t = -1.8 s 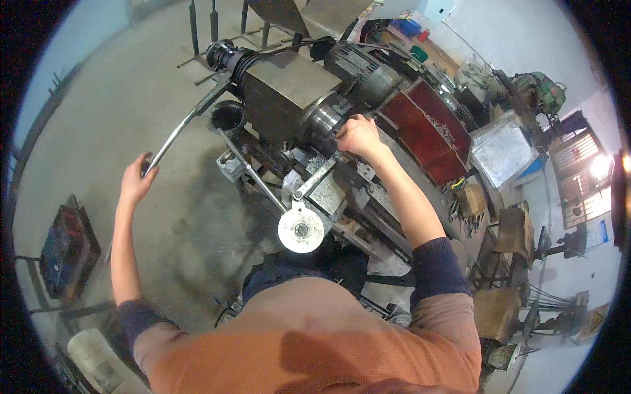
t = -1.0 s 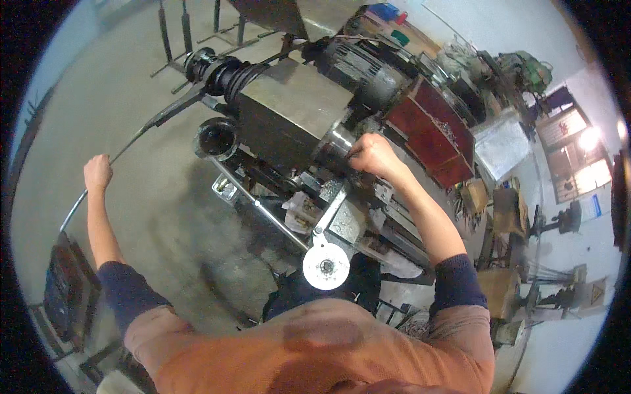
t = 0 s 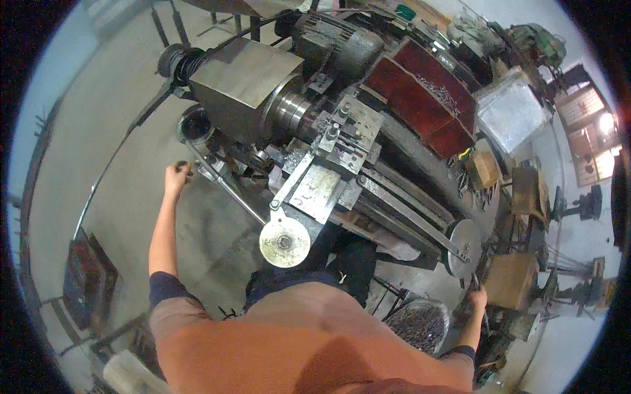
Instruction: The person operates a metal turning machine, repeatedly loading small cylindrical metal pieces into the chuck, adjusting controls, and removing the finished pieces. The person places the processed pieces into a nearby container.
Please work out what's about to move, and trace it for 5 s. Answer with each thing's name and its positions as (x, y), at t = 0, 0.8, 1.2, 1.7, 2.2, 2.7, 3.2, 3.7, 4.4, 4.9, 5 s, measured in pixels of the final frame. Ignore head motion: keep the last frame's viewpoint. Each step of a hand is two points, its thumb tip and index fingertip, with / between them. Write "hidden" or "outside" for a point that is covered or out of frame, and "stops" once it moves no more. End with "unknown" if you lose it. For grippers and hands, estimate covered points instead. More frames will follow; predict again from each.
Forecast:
long curved metal clamping lever: (113, 158) (113, 158) (113, 158) (113, 158) (113, 158) (113, 158) (113, 158) (113, 158) (136, 165) (132, 181) (132, 181)
straight steel feed lever with bright disc: (242, 202) (244, 201) (240, 202) (223, 231) (225, 228) (221, 233) (226, 232) stops
steel feed lever with large gray disc: (476, 286) (459, 302) (464, 300) (464, 299) (459, 299) (483, 284) (486, 298) stops
lathe carriage with tool slide: (345, 148) (346, 146) (339, 144) (336, 165) stops
small cylindrical metal piece: hidden hidden hidden hidden hidden hidden hidden hidden (312, 114) (302, 129) (315, 133)
left hand: (194, 166)/(190, 162) (209, 144)/(208, 144) (202, 143)/(206, 147) (167, 208)/(168, 208) (166, 206)/(166, 205) (152, 194)/(146, 191) (214, 167)/(206, 166) (205, 168)/(202, 162) (132, 190)/(122, 199) (245, 142)/(257, 145) (295, 139)/(311, 147)
right hand: (476, 293)/(481, 287) (451, 311)/(456, 315) (457, 305)/(463, 309) (456, 308)/(461, 315) (452, 312)/(455, 317) (480, 292)/(485, 294) (458, 303)/(468, 300) (474, 226)/(479, 212) (312, 122)/(313, 117) (318, 172)/(296, 149) (318, 176)/(303, 154)

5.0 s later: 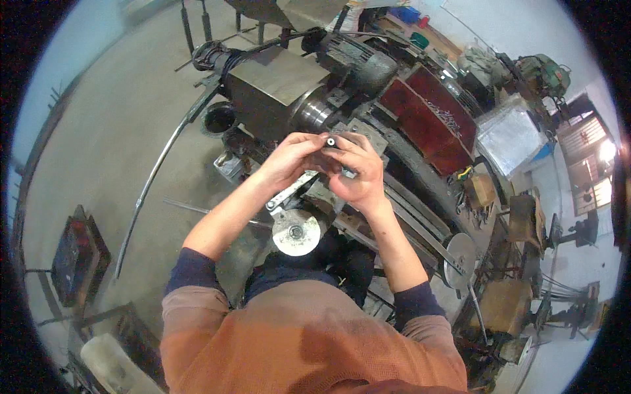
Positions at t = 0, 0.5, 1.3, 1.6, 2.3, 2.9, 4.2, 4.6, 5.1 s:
long curved metal clamping lever: (166, 150) (166, 150) (147, 142) (136, 125) (146, 136) stops
straight steel feed lever with bright disc: (252, 223) (252, 223) (252, 223) (252, 223) (252, 223) (236, 218) (258, 196) (260, 191) (262, 187)
steel feed lever with large gray disc: (477, 307) (477, 307) (477, 307) (477, 307) (477, 307) (470, 307) (460, 313) (448, 317) (475, 304)
lathe carriage with tool slide: (350, 169) (350, 169) (350, 169) (350, 169) (350, 169) (349, 169) (355, 163) (358, 158) (360, 157)
small cylindrical metal piece: (330, 142) (327, 152) (351, 135) (347, 137) (335, 138) hidden hidden hidden hidden
left hand: (322, 138)/(333, 147) (316, 149)/(311, 150) (136, 159)/(134, 158) (126, 138)/(127, 132) (219, 158)/(220, 154) (173, 186)/(174, 186) (213, 150)/(213, 153) (223, 143)/(224, 145) (226, 138)/(227, 143)
right hand: (336, 173)/(327, 151) (343, 164)/(335, 151) (336, 132)/(337, 129) (336, 131)/(337, 128) (462, 251)/(462, 244) (466, 308)/(469, 308) (456, 319)/(460, 320) (443, 322)/(446, 328) (470, 307)/(474, 310)

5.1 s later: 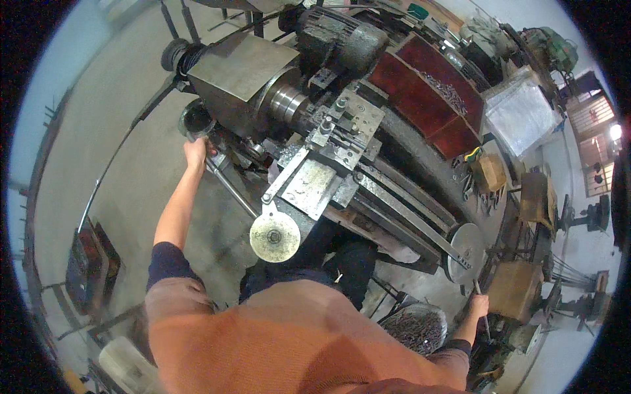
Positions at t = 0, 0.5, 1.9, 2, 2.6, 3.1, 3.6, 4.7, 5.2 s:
long curved metal clamping lever: (114, 156) (114, 156) (145, 164) stops
small cylindrical metal piece: hidden hidden (310, 112) (324, 138) (359, 224) (359, 218) (385, 193) hidden hidden
left hand: (204, 136)/(207, 141) (215, 156)/(205, 154) (145, 191)/(136, 195) (159, 185)/(151, 181) (370, 243)/(382, 236) (366, 233)/(373, 227) (324, 206)/(326, 200) (246, 170)/(250, 162) (243, 164)/(245, 153)
right hand: (477, 297)/(481, 300) (426, 309)/(437, 305) (319, 137)/(315, 122) (338, 175)/(325, 153) (374, 270)/(371, 247) (373, 269)/(368, 236) (396, 228)/(396, 203) (406, 324)/(411, 318) (403, 319)/(407, 317)

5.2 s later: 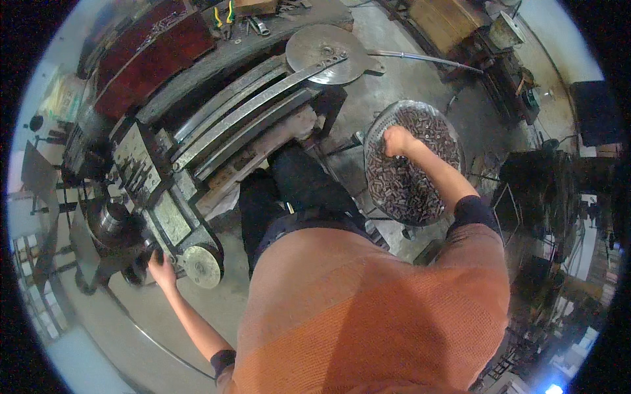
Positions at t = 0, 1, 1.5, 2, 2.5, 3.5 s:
long curved metal clamping lever: (148, 336) (148, 336) (148, 336) (153, 330) (142, 342) (159, 344)
small cylindrical metal piece: (388, 145) (198, 202) (121, 204) (123, 197) (126, 193) (127, 199)
left hand: (163, 254)/(157, 249) (196, 205)/(205, 209) (134, 312)/(126, 308) (172, 341)/(171, 347) (155, 359)/(154, 360) (177, 274)/(173, 278)
right hand: (390, 146)/(391, 140) (229, 212)/(205, 212) (132, 202)/(126, 198) (132, 197)/(130, 193) (133, 194)/(128, 192) (204, 112)/(184, 107)

